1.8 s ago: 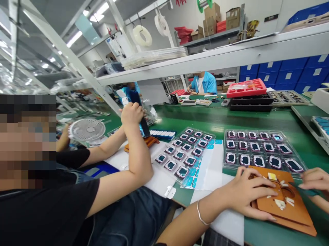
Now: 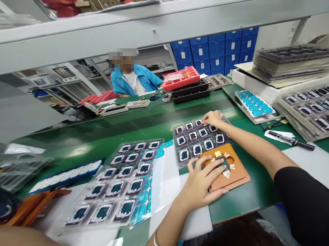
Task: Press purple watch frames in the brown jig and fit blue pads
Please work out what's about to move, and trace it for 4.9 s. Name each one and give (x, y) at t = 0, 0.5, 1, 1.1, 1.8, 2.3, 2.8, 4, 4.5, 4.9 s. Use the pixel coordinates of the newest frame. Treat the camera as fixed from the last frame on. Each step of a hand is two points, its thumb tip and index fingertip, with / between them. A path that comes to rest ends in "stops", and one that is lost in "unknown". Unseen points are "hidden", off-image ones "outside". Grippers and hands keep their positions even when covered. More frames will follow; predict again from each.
purple watch frame: (207, 120) (225, 152) (228, 152) (228, 151) (223, 162) (223, 164) (224, 162) (236, 146) (235, 147) (221, 169)
dark watch lens with blue film: (225, 165) (224, 164) (224, 166) (224, 165) (223, 163) (223, 164) (224, 162) (236, 146) (235, 147) (221, 168)
left hand: (227, 191)/(226, 168) (225, 189)/(226, 168) (224, 189)/(226, 169) (224, 189)/(225, 169) (217, 179)/(218, 166) (219, 178)/(219, 169) (214, 176)/(217, 166) (215, 177)/(222, 170) (215, 177)/(221, 168) (220, 180)/(216, 157)
right hand: (204, 122)/(203, 122) (229, 153)/(221, 148) (233, 158)/(229, 152) (232, 158)/(229, 153) (226, 171)/(223, 164) (225, 172)/(225, 165) (226, 172)/(225, 157) (242, 157)/(230, 140) (241, 161)/(230, 141) (226, 179)/(213, 161)

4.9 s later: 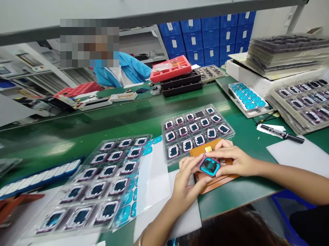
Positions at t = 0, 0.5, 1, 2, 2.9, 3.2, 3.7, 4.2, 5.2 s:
purple watch frame: (210, 167) (210, 168) (212, 173) (211, 173) (212, 174) (212, 173) (213, 173) (213, 160) (194, 111)
dark watch lens with blue film: (210, 166) (211, 169) (214, 173) (212, 173) (214, 173) (214, 173) (214, 173) (216, 167) hidden
left hand: (209, 178)/(204, 154) (212, 179)/(207, 159) (216, 182)/(211, 164) (213, 184)/(207, 161) (215, 183)/(210, 161) (215, 183)/(210, 162) (215, 184)/(211, 161) (208, 169)/(213, 162) (214, 166)/(209, 165)
right hand: (215, 178)/(202, 158) (215, 166)/(202, 158) (217, 169)/(207, 168) (216, 172)/(208, 171) (214, 168)/(213, 174) (213, 166)/(213, 174) (208, 162)/(220, 171) (212, 161)/(210, 161) (185, 115)/(187, 114)

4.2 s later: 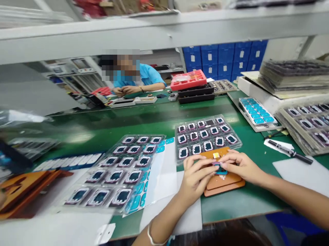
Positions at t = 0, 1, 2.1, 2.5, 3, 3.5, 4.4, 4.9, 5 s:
purple watch frame: (218, 166) (200, 121) hidden hidden (210, 122) stops
purple watch frame: (201, 124) (201, 124) (201, 124) (201, 124) (201, 124) (201, 124) (201, 125) (205, 135) (216, 147)
dark watch lens with blue film: hidden hidden hidden (187, 133) (217, 165) (218, 165) (221, 167) stops
left hand: (214, 172)/(219, 166) (220, 171)/(215, 169) (215, 172)/(215, 171) (213, 174)/(217, 168) (208, 172)/(214, 167) (216, 182)/(221, 171) (220, 189)/(222, 170) stops
right hand: (219, 166)/(216, 166) (197, 121)/(198, 121) (168, 139)/(169, 138) (187, 133)/(183, 132) (221, 164)/(217, 166) (224, 166)/(220, 167) (200, 127)/(200, 126) (208, 135)/(208, 132) (218, 145)/(218, 143)

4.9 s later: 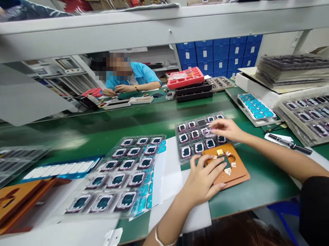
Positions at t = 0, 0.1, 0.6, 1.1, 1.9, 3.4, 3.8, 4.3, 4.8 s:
purple watch frame: (208, 132) (221, 143) (233, 153) (225, 158) (224, 159) (225, 160) (228, 119) stops
dark watch lens with blue film: (226, 163) (225, 163) (225, 162) (223, 160) (223, 161) (224, 160) (229, 120) stops
left hand: (226, 183)/(226, 164) (226, 184)/(227, 164) (222, 182)/(227, 163) (212, 166)/(216, 156) (215, 171)/(220, 166) (217, 168)/(216, 154) (231, 121)/(222, 120) (231, 116)/(232, 114) (233, 120)/(235, 118)
right hand: (210, 132)/(210, 129) (222, 141)/(222, 139) (233, 159)/(233, 155) (227, 167)/(225, 161) (225, 169)/(224, 160) (230, 174)/(221, 153) (230, 130)/(230, 106) (230, 131)/(230, 102) (237, 134)/(236, 106)

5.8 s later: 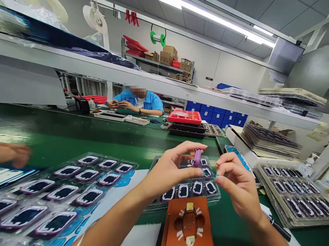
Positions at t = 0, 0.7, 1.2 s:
purple watch frame: (197, 158) (196, 168) (192, 159)
dark watch lens with blue film: (218, 176) (241, 179) (263, 180)
left hand: (205, 172)/(208, 150) (196, 165)/(209, 179) (192, 155)/(196, 150)
right hand: (215, 176)/(217, 178) (249, 176)/(247, 183) (271, 176)/(268, 184)

